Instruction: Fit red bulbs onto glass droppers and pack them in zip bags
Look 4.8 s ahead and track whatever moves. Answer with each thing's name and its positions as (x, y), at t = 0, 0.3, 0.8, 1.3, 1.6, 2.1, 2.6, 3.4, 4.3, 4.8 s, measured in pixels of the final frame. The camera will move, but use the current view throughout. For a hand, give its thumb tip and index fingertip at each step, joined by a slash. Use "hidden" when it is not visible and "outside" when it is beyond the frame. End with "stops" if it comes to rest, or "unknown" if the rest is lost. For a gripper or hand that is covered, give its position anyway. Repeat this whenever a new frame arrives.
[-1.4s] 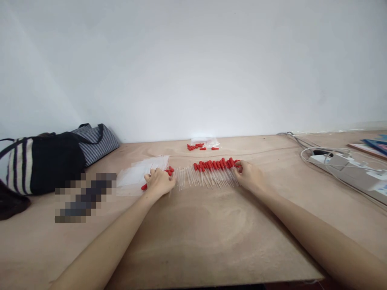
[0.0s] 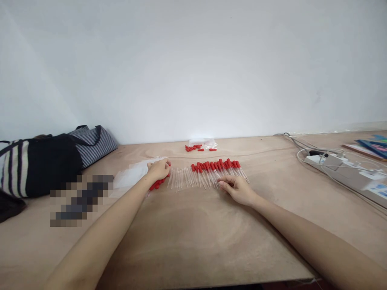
red rubber bulb: (169, 164) (185, 173) (197, 190) (196, 192) (196, 193) (195, 189) (196, 182) (194, 168) stops
glass dropper tube: (223, 180) (222, 180) (208, 189) (206, 192) (206, 193) (204, 191) (205, 187) (197, 179) stops
left hand: (170, 168)/(172, 168) (184, 177)/(188, 173) (199, 192)/(202, 191) (200, 194)/(201, 194) (200, 195)/(202, 195) (201, 194)/(200, 184) (203, 181)/(200, 181) (199, 164)/(193, 160) (189, 177)/(190, 178) (159, 177)/(154, 180)
right hand: (221, 184)/(217, 184) (221, 183)/(216, 178) (214, 192)/(207, 193) (212, 195)/(209, 197) (210, 195)/(207, 200) (208, 193)/(205, 200) (208, 191)/(199, 190) (222, 183)/(218, 175) stops

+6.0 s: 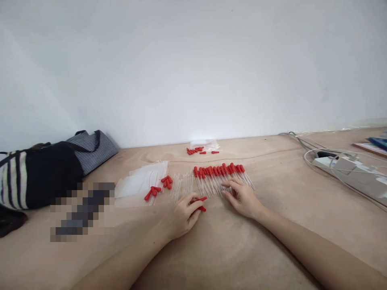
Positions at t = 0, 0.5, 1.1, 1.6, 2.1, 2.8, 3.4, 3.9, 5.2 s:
bunch of red rubber bulbs: (152, 193) (157, 191) (182, 208) stops
red rubber bulb: hidden hidden hidden (166, 181) (166, 182) (167, 182) (156, 168) (158, 167) (161, 171)
glass dropper tube: hidden hidden hidden hidden hidden hidden hidden (194, 186) (224, 182)
red rubber bulb: hidden hidden hidden hidden (164, 184) (148, 213) stops
red rubber bulb: hidden hidden hidden hidden (164, 183) (169, 203) stops
red rubber bulb: hidden hidden hidden hidden (167, 182) (178, 198) stops
left hand: (199, 212)/(207, 210) (161, 194)/(162, 187) (181, 210)/(185, 198) (173, 185)/(174, 185) (172, 186)/(171, 186) (166, 184)/(169, 182) (157, 169)/(157, 167) (158, 168)/(158, 166) (164, 173)/(163, 171)
right hand: (226, 192)/(222, 188) (226, 194)/(221, 191) (226, 194)/(221, 191) (224, 195)/(219, 193) (224, 196)/(219, 193) (224, 196)/(219, 193) (207, 196)/(205, 197) (192, 183)/(198, 184) (229, 186)/(225, 183)

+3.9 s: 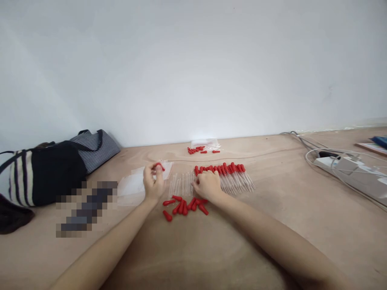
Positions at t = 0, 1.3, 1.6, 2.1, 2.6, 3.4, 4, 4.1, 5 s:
red rubber bulb: (159, 166) (162, 170) (194, 190) (194, 189) (196, 192) (195, 199) (199, 202) (198, 202) (196, 199)
glass dropper tube: (194, 185) (224, 181) (217, 191) (209, 194) (209, 195) (209, 198) (210, 201) stops
left hand: (159, 167)/(159, 165) (165, 172)/(164, 170) (195, 195)/(197, 183) (195, 194)/(198, 186) (200, 196)/(194, 192) (205, 201)/(203, 197) (206, 205)/(204, 200) (206, 206)/(205, 201) (204, 203)/(205, 191)
right hand: (193, 182)/(198, 183) (229, 185)/(225, 182) (222, 194)/(219, 193) (217, 198)/(214, 197) (216, 199)/(213, 199) (218, 201)/(211, 200) (216, 203)/(210, 205) (215, 204)/(209, 206) (213, 205)/(210, 209)

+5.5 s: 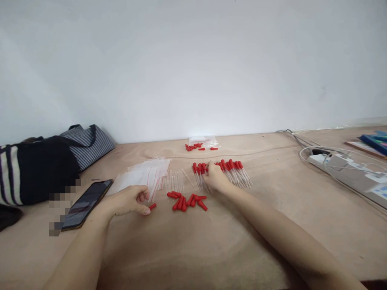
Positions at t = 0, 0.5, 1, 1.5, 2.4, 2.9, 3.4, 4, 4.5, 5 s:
red rubber bulb: (152, 207) (149, 208) (156, 185) (186, 188) (193, 197) (199, 202) (201, 205) (192, 196) (188, 170) (188, 171)
glass dropper tube: (186, 176) (186, 176) (184, 173) (212, 181) (207, 195) (211, 200) (210, 204) (204, 199) hidden hidden
left hand: (147, 212)/(146, 203) (152, 209)/(153, 204) (160, 185)/(157, 186) (189, 189)/(191, 187) (199, 197)/(200, 196) (203, 203)/(204, 204) (204, 206)/(204, 208) (187, 197)/(190, 192) (164, 194)/(158, 194) (170, 187)/(163, 195)
right hand: (207, 175)/(206, 169) (200, 175)/(200, 174) (187, 177)/(189, 177) (217, 185)/(215, 187) (216, 197)/(208, 196) (216, 200)/(213, 205) (213, 203)/(211, 210) (211, 200)/(206, 206) (192, 178)/(191, 172) (168, 196)/(173, 190)

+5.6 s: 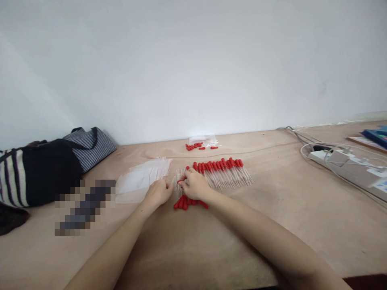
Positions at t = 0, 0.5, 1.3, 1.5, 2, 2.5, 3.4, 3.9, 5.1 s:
red rubber bulb: (180, 183) (224, 182) (218, 187) (218, 187) (215, 192) (215, 194) (213, 199) (213, 194) (213, 194)
glass dropper tube: (167, 181) (160, 177) (184, 183) (193, 187) (204, 191) (204, 194) (203, 199) stops
left hand: (173, 185)/(168, 195) (166, 177)/(166, 176) (188, 180)/(190, 178) (193, 190)/(200, 184) (200, 195)/(207, 192) (199, 197)/(204, 198) (201, 200)/(203, 204) stops
right hand: (181, 182)/(182, 182) (221, 185)/(221, 183) (216, 190)/(211, 188) (215, 190)/(210, 188) (213, 195)/(207, 191) (212, 198)/(207, 194) (209, 202)/(202, 201) (208, 199)/(206, 197) (206, 201)/(203, 198)

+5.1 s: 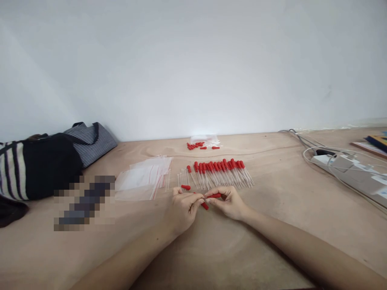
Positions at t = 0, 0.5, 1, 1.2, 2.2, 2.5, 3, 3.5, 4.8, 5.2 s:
red rubber bulb: (215, 196) (214, 188) (204, 162) (196, 162) (192, 168) stops
glass dropper tube: (204, 198) (203, 194) (202, 178) (194, 180) hidden hidden hidden hidden hidden hidden
red rubber bulb: (186, 187) (186, 187) (186, 187) (186, 187) (182, 188) (194, 175) (217, 188) (219, 190) (216, 196) (214, 195)
glass dropper tube: hidden hidden (161, 177) (161, 177) (170, 178) (172, 174) (206, 191) (206, 191) (206, 196) (205, 195)
left hand: (202, 200)/(205, 203) (203, 197)/(208, 195) (162, 181)/(160, 183) (163, 182)/(158, 186) (171, 181)/(166, 188) (168, 178)/(167, 183) (196, 193)/(199, 197) (196, 194)/(201, 196) (201, 197)/(201, 201) (200, 195)/(203, 198)
right hand: (206, 202)/(204, 198) (207, 200)/(203, 192) (201, 168)/(207, 172) (193, 168)/(198, 172) (182, 191)/(188, 188) (194, 179)/(196, 183) (216, 192)/(214, 190) (217, 194)/(215, 192) (211, 200)/(206, 196) (210, 199)/(208, 197)

